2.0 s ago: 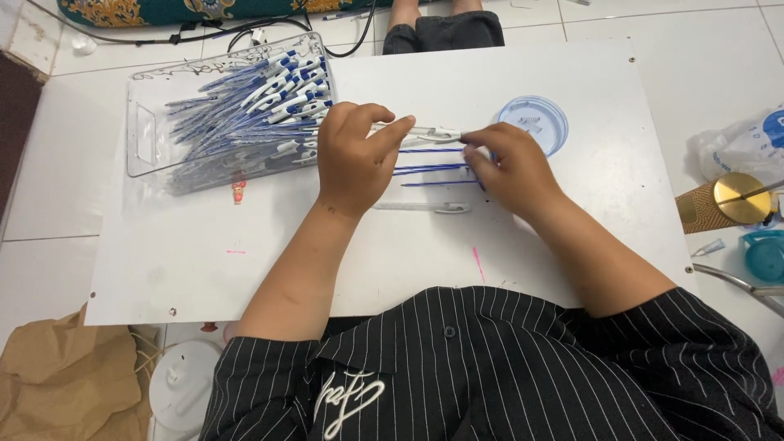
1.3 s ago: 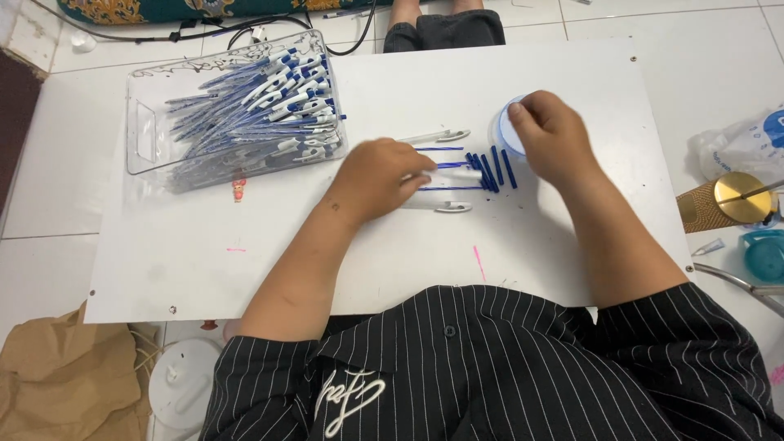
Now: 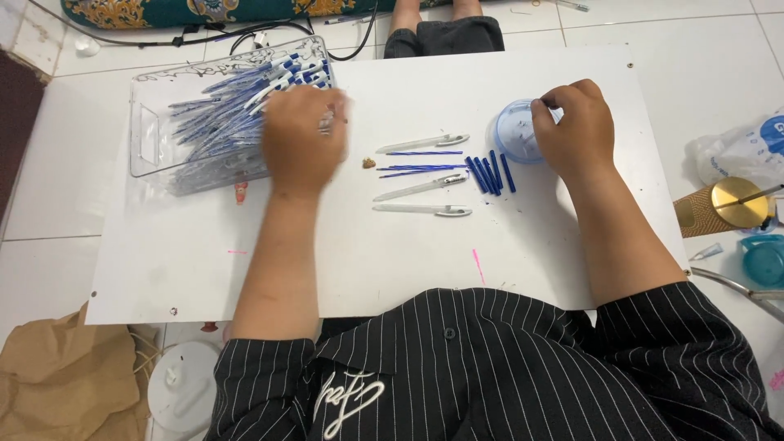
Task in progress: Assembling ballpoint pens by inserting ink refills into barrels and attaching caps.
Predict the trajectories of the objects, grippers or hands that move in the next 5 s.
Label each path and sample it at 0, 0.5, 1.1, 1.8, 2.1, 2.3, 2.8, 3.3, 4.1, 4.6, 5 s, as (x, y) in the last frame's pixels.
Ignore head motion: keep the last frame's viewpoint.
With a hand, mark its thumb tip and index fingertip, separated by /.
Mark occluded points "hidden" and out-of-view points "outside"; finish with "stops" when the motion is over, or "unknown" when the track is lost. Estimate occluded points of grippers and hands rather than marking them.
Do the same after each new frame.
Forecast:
clear pen barrel with white clip: hidden (275, 112) (430, 143) (411, 142) (405, 137) (406, 141) (421, 142) (405, 123) (416, 135) (419, 122) (406, 132)
blue pen plunger: hidden hidden (482, 140) (488, 120) (500, 124) (482, 151) hidden hidden hidden hidden hidden
thin blue ink refill: hidden hidden hidden hidden hidden hidden hidden (457, 134) (439, 156) stops
left hand: (337, 99)/(343, 96) (279, 116)/(279, 100) (434, 150)/(439, 137) (411, 143)/(417, 135) (404, 142)/(407, 131) (405, 145)/(408, 135) (415, 140)/(434, 132) (394, 119)/(406, 115) (427, 138)/(437, 137) (415, 128)/(427, 118) (401, 138)/(415, 129)
right hand: (542, 106)/(543, 108) (533, 119)/(538, 113) (489, 142)/(481, 134) (521, 109)/(514, 119) (523, 116)/(522, 115) (509, 157)/(507, 151) (482, 133)/(465, 142) (486, 146)/(476, 135) (487, 124)/(463, 135) (498, 112)/(485, 131) (525, 124)/(527, 111)

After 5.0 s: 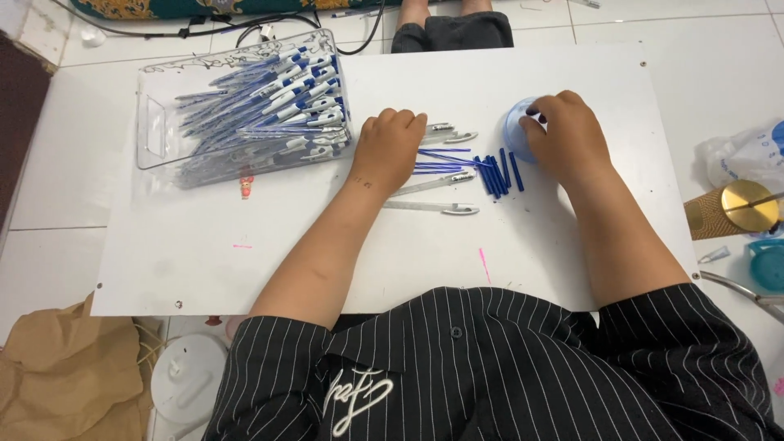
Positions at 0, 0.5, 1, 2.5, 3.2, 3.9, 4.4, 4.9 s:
clear pen barrel with white clip: hidden hidden (262, 75) (408, 115) (433, 134) (428, 131) (391, 106) (392, 103)
thin blue ink refill: hidden hidden hidden hidden hidden hidden (464, 125) (450, 145)
left hand: (408, 136)/(422, 128) (287, 80)/(272, 66) (276, 83)/(276, 66) (397, 120)/(405, 109) (424, 132)/(437, 126) (414, 128)/(432, 123) (378, 100)/(391, 97) (380, 96)/(390, 93)
right hand: (533, 124)/(536, 111) (538, 113)/(541, 110) (537, 111)/(537, 109) (550, 106)/(545, 104) (496, 132)/(487, 144) (475, 145)/(461, 146) (499, 140)/(490, 138) (492, 148)/(486, 141)

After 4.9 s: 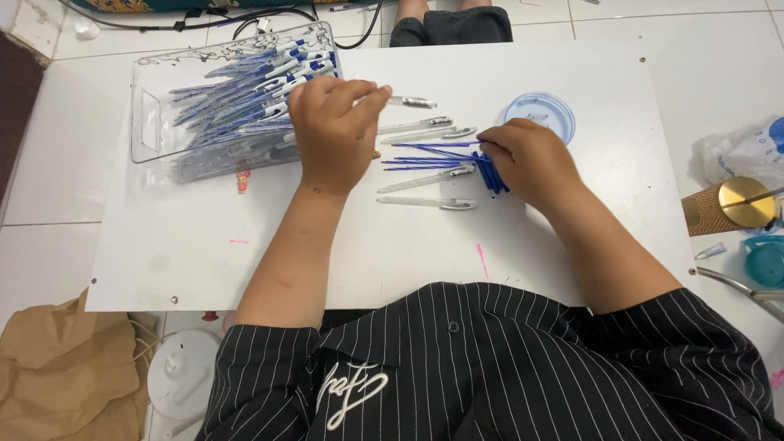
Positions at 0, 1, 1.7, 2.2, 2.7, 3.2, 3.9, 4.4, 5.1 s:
clear pen barrel with white clip: (391, 100) (413, 112) (399, 126) (399, 126) hidden hidden hidden hidden hidden
clear pen barrel with white clip: hidden hidden (289, 83) (323, 91) (432, 146) (440, 143) (408, 123) stops
blue pen plunger: hidden hidden hidden (355, 73) (473, 139) (483, 137) (515, 107) (568, 85) (499, 173)
thin blue ink refill: hidden hidden hidden hidden hidden hidden (464, 111) (491, 98) (489, 102)
left hand: (379, 93)/(389, 91) (406, 119)/(421, 106) (313, 97)/(318, 89) (344, 81)/(345, 66) (446, 158)/(450, 133) (433, 148)/(437, 135) (403, 130)/(407, 120) stops
right hand: (491, 146)/(485, 140) (531, 113)/(535, 108) (549, 118)/(551, 115) (556, 91)/(557, 80) (487, 142)/(477, 131) (503, 133)/(491, 134) (547, 103)/(539, 105) (610, 76)/(595, 86) (517, 182)/(522, 178)

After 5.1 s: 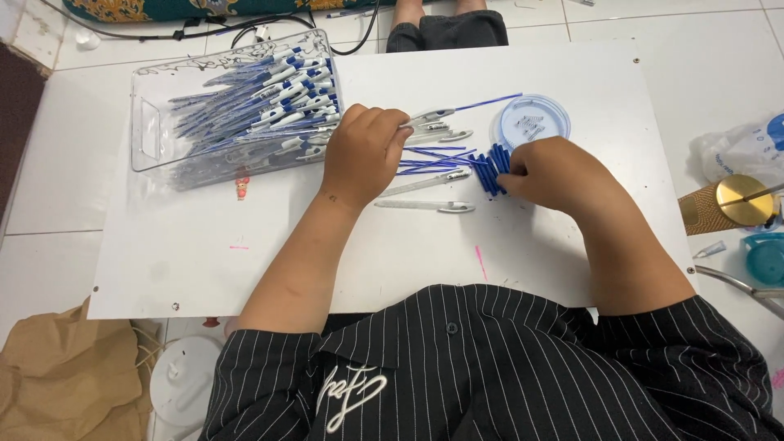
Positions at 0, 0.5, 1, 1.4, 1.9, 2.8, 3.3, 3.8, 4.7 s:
clear pen barrel with white clip: (409, 120) (416, 126) (409, 116) (401, 111) (455, 152) (404, 116) stops
clear pen barrel with white clip: hidden hidden hidden hidden hidden hidden (279, 76) (440, 152) (417, 144)
blue pen plunger: hidden hidden hidden hidden hidden hidden hidden (484, 137) (517, 114)
thin blue ink refill: (486, 102) (485, 118) (467, 129) (450, 145) hidden hidden hidden hidden hidden
left hand: (405, 127)/(405, 118) (411, 132)/(414, 123) (407, 122)/(411, 110) (397, 120)/(398, 113) (446, 160)/(457, 123) (400, 94)/(404, 81) (298, 80)/(302, 79) (437, 165)/(452, 151) (417, 156)/(432, 125)
right hand: (515, 182)/(520, 178) (525, 113)/(522, 113) (509, 126)/(502, 119) (492, 146)/(484, 135) (457, 166)/(455, 156) (545, 127)/(543, 119) (543, 113)/(541, 105) (499, 125)/(484, 122) (547, 101)/(539, 107)

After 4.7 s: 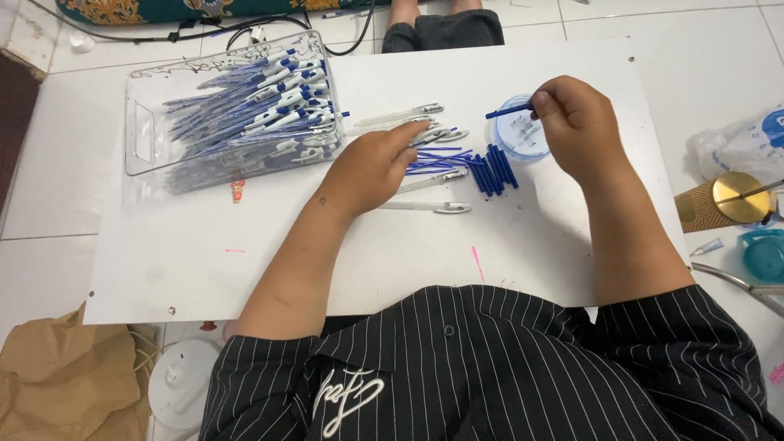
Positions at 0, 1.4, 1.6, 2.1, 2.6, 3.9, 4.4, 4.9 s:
clear pen barrel with white clip: (410, 142) (394, 131) (397, 133) (433, 153) (430, 152) (400, 124) stops
clear pen barrel with white clip: hidden hidden hidden hidden hidden hidden (277, 118) (258, 54)
thin blue ink refill: hidden (481, 113) (443, 142) hidden hidden hidden hidden hidden
left hand: (410, 154)/(425, 123) (393, 139)/(406, 116) (400, 142)/(415, 117) (438, 150)/(454, 150) (444, 148)/(454, 153) (347, 101)/(358, 84) (254, 133)/(261, 122) (194, 86)/(203, 75)
right hand: (539, 98)/(532, 103) (537, 108)/(524, 95) (490, 142)/(479, 130) (485, 125)/(455, 143) (476, 128)/(452, 151) (535, 118)/(531, 104) (550, 106)/(533, 96) (532, 104)/(524, 93)

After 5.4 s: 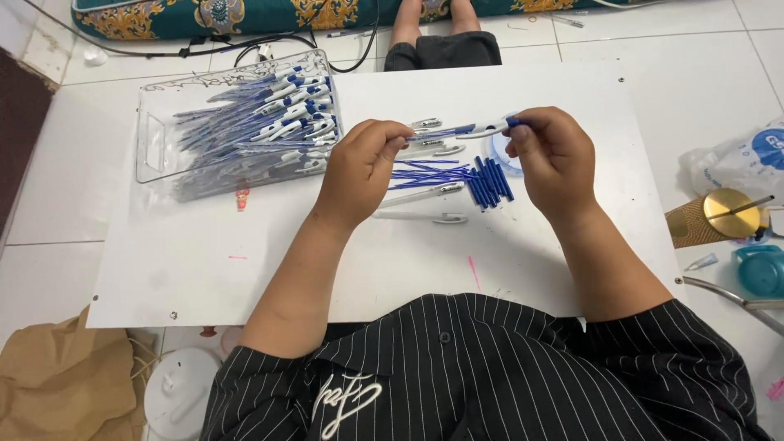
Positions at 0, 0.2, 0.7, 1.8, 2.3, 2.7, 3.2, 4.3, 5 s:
clear pen barrel with white clip: (453, 132) (452, 137) (447, 145) (438, 138) (411, 122) (406, 114) (425, 124) (439, 142) (408, 135)
thin blue ink refill: hidden hidden hidden (448, 138) (498, 114) (499, 108) (440, 157) hidden hidden
left hand: (398, 135)/(414, 134) (400, 141)/(414, 139) (405, 144)/(413, 144) (391, 137)/(403, 136) (366, 121)/(377, 121) (356, 116)/(367, 116) (378, 126)/(387, 126) (406, 143)/(415, 137) (398, 148)/(401, 141)
right hand: (520, 124)/(509, 122) (512, 130)/(505, 127) (517, 122)/(505, 144) (493, 139)/(487, 125) (547, 118)/(538, 108) (552, 113)/(543, 105) (472, 163)/(467, 150) (498, 136)/(488, 132) (534, 145)/(528, 126)

